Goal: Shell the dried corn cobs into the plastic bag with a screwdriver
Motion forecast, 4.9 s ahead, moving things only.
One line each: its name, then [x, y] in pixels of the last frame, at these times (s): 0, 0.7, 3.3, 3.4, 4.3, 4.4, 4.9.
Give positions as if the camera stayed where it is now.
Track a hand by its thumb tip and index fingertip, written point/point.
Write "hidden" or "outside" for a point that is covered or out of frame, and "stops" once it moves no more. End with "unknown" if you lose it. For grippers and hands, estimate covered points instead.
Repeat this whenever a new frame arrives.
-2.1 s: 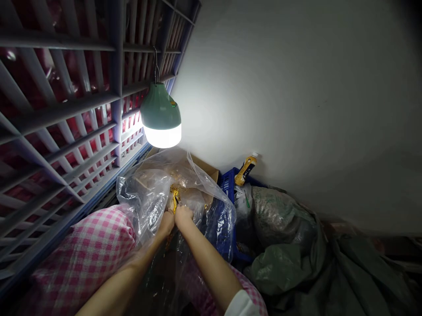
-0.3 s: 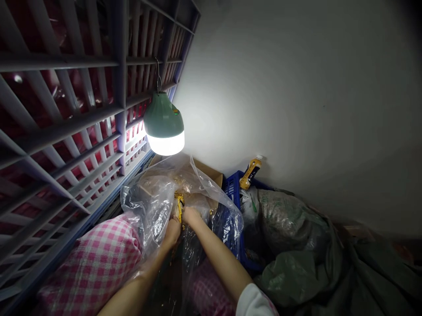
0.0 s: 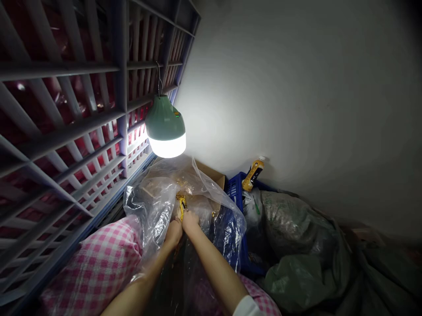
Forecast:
partly shelled yellow corn cob: [181, 212] [183, 208] [201, 187] [202, 187] [214, 176] [219, 172] [213, 169]
orange-handled screwdriver: [185, 209] [188, 206] [219, 184] [219, 184] [228, 174] [229, 172] [224, 169]
left hand: [178, 217]/[180, 227] [180, 213]/[181, 223] [201, 180]/[203, 192] [203, 180]/[205, 193] unknown
right hand: [178, 218]/[185, 212] [180, 215]/[187, 209] [213, 180]/[211, 186] [214, 179]/[212, 185] [218, 171]/[221, 173] [219, 171]/[223, 173] [214, 172]/[218, 168]

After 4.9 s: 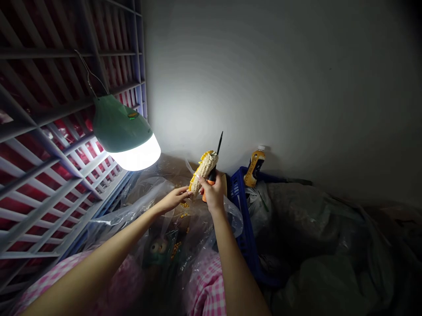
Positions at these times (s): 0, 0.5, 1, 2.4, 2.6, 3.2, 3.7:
partly shelled yellow corn cob: [202, 173] [195, 177] [192, 182] [186, 204] [184, 204] [184, 191] [185, 207]
orange-handled screwdriver: [213, 171] [204, 175] [200, 177] [196, 189] [195, 189] [208, 181] [272, 200]
left hand: [192, 193]/[197, 191] [190, 183]/[194, 182] [183, 175]/[185, 173] [181, 173]/[191, 175] [181, 173]/[191, 178] [189, 180]/[193, 180] [192, 187]/[196, 196]
right hand: [201, 176]/[206, 170] [194, 183]/[198, 176] [192, 186]/[195, 177] [187, 193]/[188, 188] [184, 194]/[187, 188] [201, 181]/[201, 178] [271, 203]/[272, 196]

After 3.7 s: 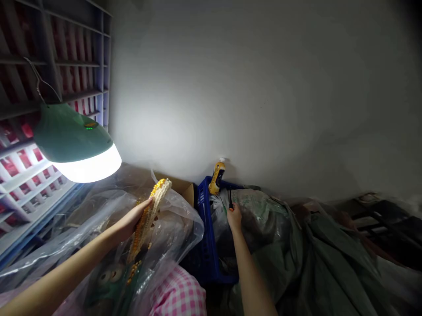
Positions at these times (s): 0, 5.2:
partly shelled yellow corn cob: [148, 219] [148, 235]
orange-handled screwdriver: [231, 205] [216, 205]
right hand: [230, 209]/[232, 202] [151, 190]/[146, 198]

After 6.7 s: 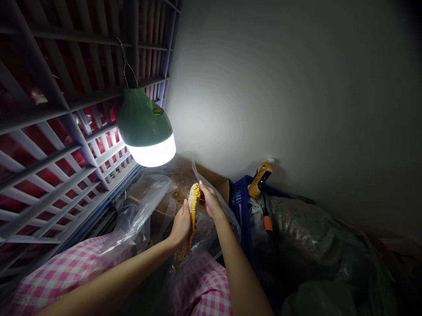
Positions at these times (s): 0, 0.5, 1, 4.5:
partly shelled yellow corn cob: [190, 219] [191, 211] [190, 214] [189, 220]

